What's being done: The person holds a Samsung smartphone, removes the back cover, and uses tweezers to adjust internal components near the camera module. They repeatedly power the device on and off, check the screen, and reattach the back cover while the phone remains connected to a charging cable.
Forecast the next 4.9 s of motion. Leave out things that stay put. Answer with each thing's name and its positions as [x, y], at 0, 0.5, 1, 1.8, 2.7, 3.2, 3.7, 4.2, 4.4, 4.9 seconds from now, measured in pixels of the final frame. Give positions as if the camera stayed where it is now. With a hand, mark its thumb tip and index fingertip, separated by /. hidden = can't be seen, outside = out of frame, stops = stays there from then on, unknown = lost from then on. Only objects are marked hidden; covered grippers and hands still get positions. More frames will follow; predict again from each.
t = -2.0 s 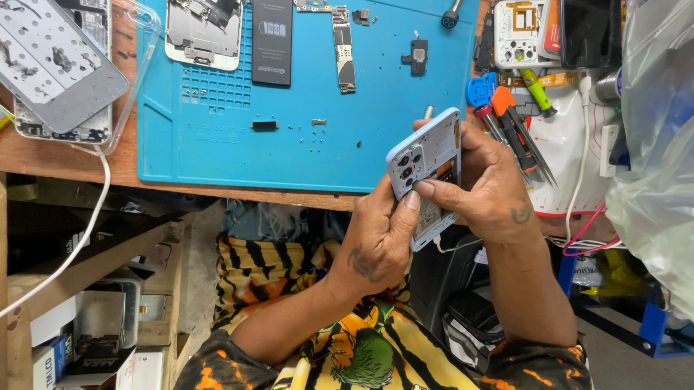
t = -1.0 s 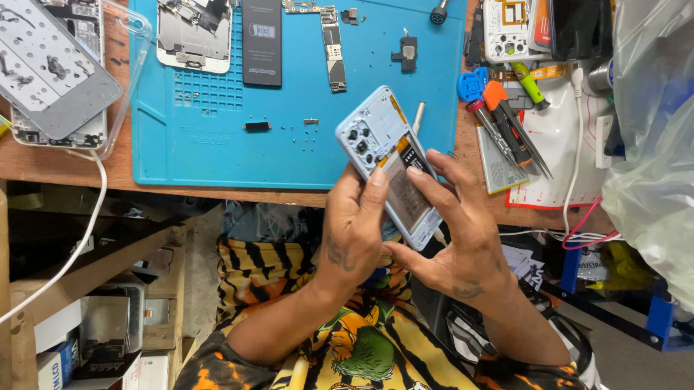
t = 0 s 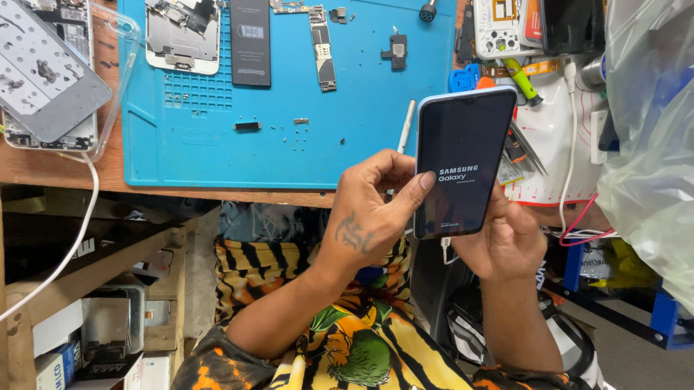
light blue Samsung smartphone: [461, 163] [459, 164] [491, 146] [515, 142] [514, 152] [508, 157] [523, 150] [536, 149] stops
white charging cable: [447, 256] [452, 265] [450, 255] [445, 247] hidden hidden hidden [441, 243] stops
left hand: [434, 176]/[427, 181] [444, 173]/[429, 171] [434, 195]/[434, 186] [458, 200]/[447, 174] [455, 203]/[447, 176] [462, 187]/[449, 177] [459, 217]/[436, 178] [442, 218]/[437, 204] [439, 216]/[435, 203] [449, 205]/[440, 193]
right hand: [517, 203]/[471, 167] [471, 197]/[466, 169] [492, 186]/[490, 157] [494, 191]/[501, 166] [488, 196]/[503, 167] [479, 201]/[494, 172] [497, 196]/[510, 163] [504, 196]/[513, 170] [505, 195]/[513, 170] [495, 199]/[505, 174]

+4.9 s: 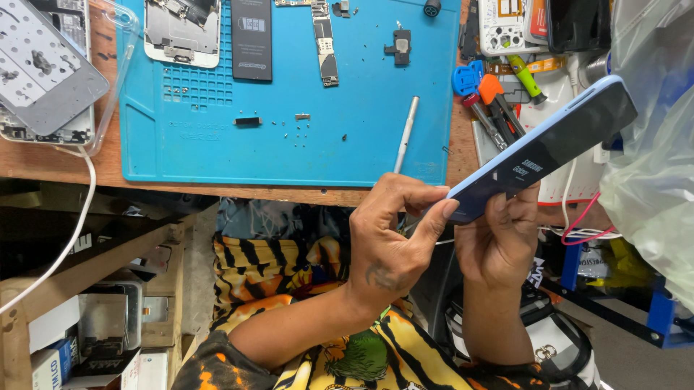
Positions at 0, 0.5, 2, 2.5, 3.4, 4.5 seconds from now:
light blue Samsung smartphone: [540, 151] [542, 152] [457, 116] [452, 115] [449, 129] [463, 132]
white charging cable: [445, 242] [443, 242] [484, 247] [481, 242] [489, 242] [478, 249]
left hand: [453, 203]/[444, 191] [451, 204]/[440, 189] [460, 177]/[452, 163] [454, 184]/[449, 164] [458, 198]/[443, 187] [468, 200]/[457, 179]
right hand: [500, 197]/[511, 172] [501, 198]/[516, 172] [495, 203]/[490, 216] [484, 220]/[497, 230] [499, 204]/[516, 198] [503, 192]/[507, 198]

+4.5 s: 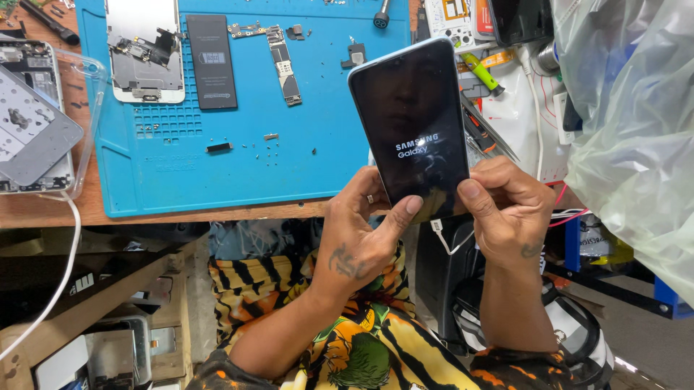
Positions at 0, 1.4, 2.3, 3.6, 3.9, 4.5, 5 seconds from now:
light blue Samsung smartphone: [413, 132] [390, 164] [404, 182] [431, 166] [426, 168] [424, 190] [464, 127]
white charging cable: [445, 243] [425, 247] [431, 252] [438, 271] [436, 272] [416, 265] [447, 250]
left hand: [422, 197]/[413, 178] [404, 147]/[402, 144] [420, 170]/[416, 158] [396, 187]/[405, 164] [401, 193]/[402, 167] [395, 180]/[383, 149] [418, 210]/[425, 200]
right hand: [463, 184]/[468, 189] [442, 209]/[448, 175] [449, 198]/[459, 166] [455, 186]/[428, 171] [451, 187]/[429, 174] [445, 213]/[438, 199] [482, 160]/[465, 142]

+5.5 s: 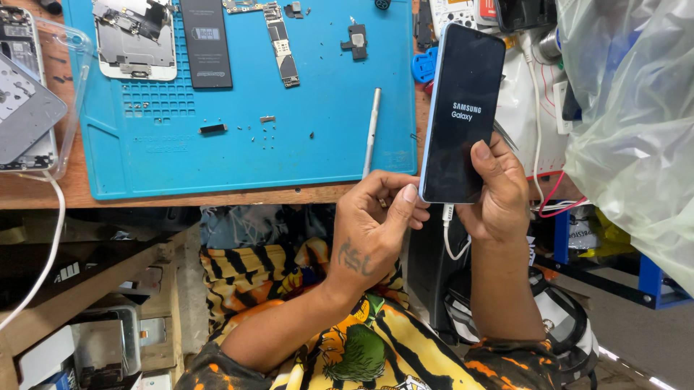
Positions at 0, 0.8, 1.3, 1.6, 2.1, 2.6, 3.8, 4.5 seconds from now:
light blue Samsung smartphone: [462, 115] [475, 110] [462, 127] [453, 140] [450, 142] [433, 158] [293, 201] [336, 192]
silver screwdriver with black cap: [382, 3] [382, 3] [382, 3] [382, 3] [382, 3] [382, 3] [382, 3] outside
white charging cable: [447, 238] [438, 236] [434, 243] [429, 247] [437, 245] [426, 262] [387, 253] [405, 252]
left hand: [414, 187]/[422, 184] [422, 190]/[419, 182] [412, 174]/[414, 167] [414, 160]/[409, 158] [412, 182]/[397, 140] [421, 218]/[380, 152] [294, 214]/[320, 182] [340, 207]/[368, 216]
right hand: [482, 146]/[469, 132] [486, 151]/[481, 140] [471, 165]/[471, 153] [458, 180]/[464, 166] [457, 183]/[469, 174] [441, 196]/[458, 181] [408, 141]/[413, 122] outside

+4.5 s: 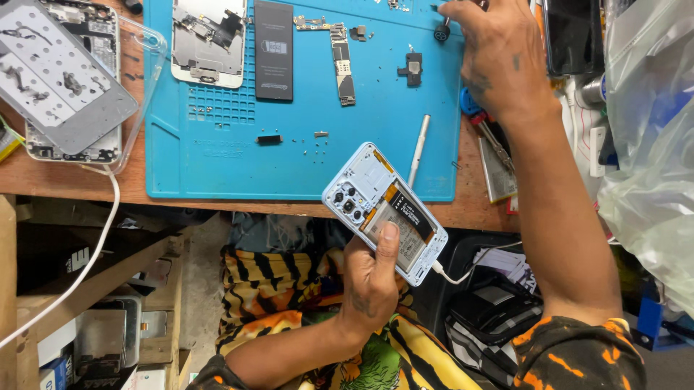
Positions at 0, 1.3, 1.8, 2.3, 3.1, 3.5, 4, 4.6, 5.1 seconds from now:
light blue Samsung smartphone: [385, 213] [427, 200] [410, 203] [396, 209] [399, 206] [396, 208] [426, 200] [431, 183] [486, 173]
silver screwdriver with black cap: [447, 19] [557, 80] [548, 104] [517, 90] [468, 67] stops
slim silver pen-shaped tool: [418, 154] [418, 154] [418, 154] [418, 154] [418, 154] [464, 157] [513, 48] [481, 66] [481, 66]
white charging cable: [449, 278] [469, 269] [468, 271] [460, 278] [461, 278] [463, 280] [479, 288] [493, 283] [505, 278]
left hand: [390, 229]/[411, 239] [433, 211]/[442, 229] [414, 216]/[433, 232] [399, 224]/[422, 234] [403, 219]/[426, 228] [400, 223]/[422, 231] [438, 213]/[445, 222] [461, 212]/[451, 189] [455, 223]/[447, 177]
right hand: [465, 13]/[441, 2] [543, 97]/[603, 57] [545, 108]/[608, 78] [490, 85]/[474, 77] [466, 165]/[471, 145] [453, 184]/[465, 160] [497, 74]/[511, 59] [443, 259]/[463, 179] [544, 234]/[492, 171]

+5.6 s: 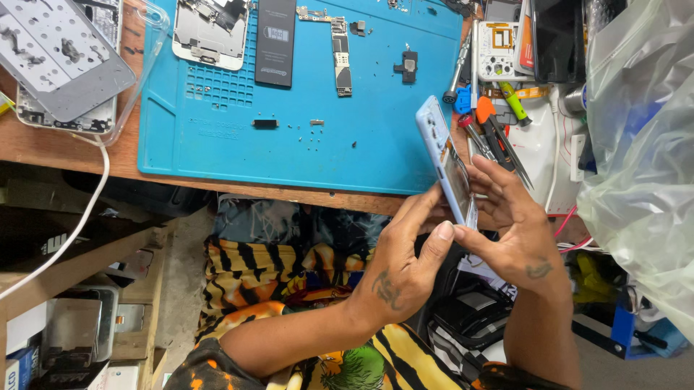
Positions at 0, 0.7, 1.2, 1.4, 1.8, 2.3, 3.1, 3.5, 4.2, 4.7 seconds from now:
light blue Samsung smartphone: [448, 165] [433, 169] [460, 155] [466, 152] [480, 147] [504, 164] [504, 173] [502, 172] [501, 167] [502, 161]
white charging cable: [473, 263] [495, 254] [508, 248] [509, 244] [507, 247] [496, 270] [496, 277] [496, 276] [497, 272] [496, 269]
left hand: [451, 222]/[451, 178] [423, 223]/[423, 182] [474, 237]/[471, 177] [484, 249]/[484, 190] [478, 256]/[482, 205] [459, 237]/[502, 178] [459, 268]/[505, 233] [465, 268]/[504, 229] [454, 250]/[481, 213] [453, 254]/[487, 213]
right hand: [452, 231]/[476, 157] [431, 222]/[469, 159] [505, 196]/[481, 151] [520, 192]/[483, 155] [540, 188]/[481, 154] [564, 219]/[508, 167] [562, 229]/[492, 195] [559, 229]/[486, 193] [561, 225]/[489, 181] [561, 221]/[489, 175]

